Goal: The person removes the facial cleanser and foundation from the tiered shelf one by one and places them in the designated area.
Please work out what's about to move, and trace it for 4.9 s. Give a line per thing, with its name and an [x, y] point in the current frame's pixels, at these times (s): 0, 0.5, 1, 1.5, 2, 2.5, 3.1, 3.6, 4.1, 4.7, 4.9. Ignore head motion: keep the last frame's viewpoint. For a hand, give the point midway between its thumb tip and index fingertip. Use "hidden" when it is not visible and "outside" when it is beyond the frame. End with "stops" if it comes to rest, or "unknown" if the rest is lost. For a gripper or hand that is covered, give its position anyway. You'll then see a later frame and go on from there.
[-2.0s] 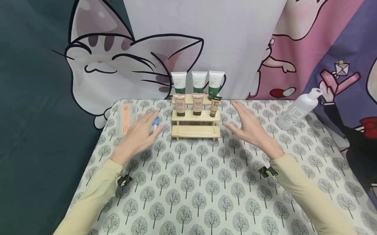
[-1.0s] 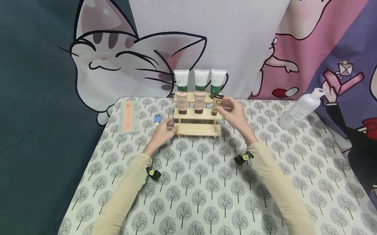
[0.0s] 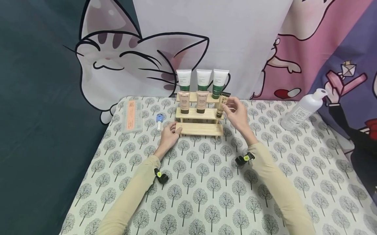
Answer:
small gold and black foundation tube: [222, 104] [233, 111] [232, 122] [229, 128] [227, 129] [229, 132] stops
right hand: [224, 102] [235, 108] [234, 121] [229, 125] [230, 126] [233, 124] [224, 114] [211, 105] [204, 103] stops

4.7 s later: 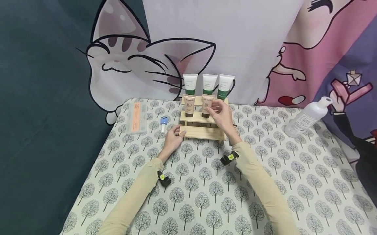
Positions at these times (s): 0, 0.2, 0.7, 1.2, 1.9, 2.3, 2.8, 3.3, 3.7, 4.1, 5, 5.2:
beige BB cream tube: [207, 106] [209, 105] [218, 106] [231, 109] [244, 118] [249, 125] [247, 134] [246, 135] [246, 136] stops
right hand: [208, 105] [210, 105] [220, 105] [232, 108] [245, 117] [250, 124] [249, 132] [247, 133] [249, 134] [243, 125] [217, 111] [211, 109]

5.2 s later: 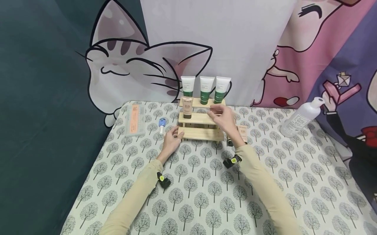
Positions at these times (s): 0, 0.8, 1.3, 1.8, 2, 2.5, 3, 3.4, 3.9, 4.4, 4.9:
beige BB cream tube: [187, 107] [187, 107] [187, 108] [195, 107] [200, 109] [218, 111] [238, 116] [250, 121] [258, 129] [258, 136] [258, 138]
right hand: [209, 110] [191, 107] [189, 106] [196, 106] [201, 107] [219, 109] [240, 114] [252, 118] [260, 125] [260, 133] [261, 135]

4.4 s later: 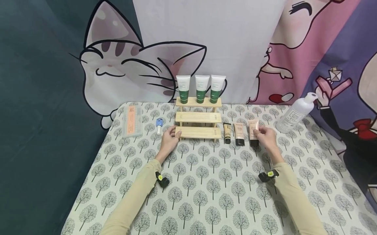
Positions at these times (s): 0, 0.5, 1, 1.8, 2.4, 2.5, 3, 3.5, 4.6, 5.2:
white and green facial cleanser tube: [216, 89] [216, 89] [216, 89] [216, 89] [216, 89] [216, 89] [216, 89] [211, 88] [219, 88] [233, 93]
right hand: [256, 130] [257, 132] [259, 132] [240, 113] [223, 100] [222, 97] [218, 91] [216, 94] [220, 88] [233, 92]

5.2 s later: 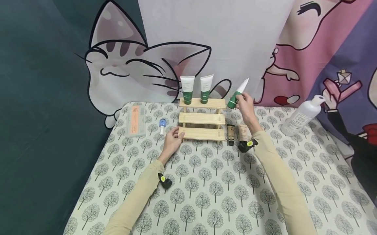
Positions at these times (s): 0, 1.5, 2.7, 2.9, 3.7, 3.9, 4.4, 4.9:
white and green facial cleanser tube: [238, 94] [232, 112] [231, 115] stops
white and green facial cleanser tube: [206, 89] [206, 89] [206, 89] [206, 89] [206, 88] [207, 89] [220, 87] [237, 88]
right hand: [237, 94] [233, 113] [219, 94] [211, 92] [205, 94] [206, 94] [218, 93] [237, 96]

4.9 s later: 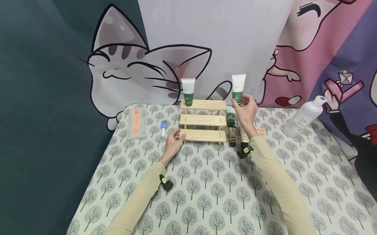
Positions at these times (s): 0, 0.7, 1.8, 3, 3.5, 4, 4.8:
white and green facial cleanser tube: [238, 89] [246, 102] [243, 114] stops
right hand: [237, 97] [246, 108] [244, 118] [228, 95] [208, 93] [195, 96] [193, 97]

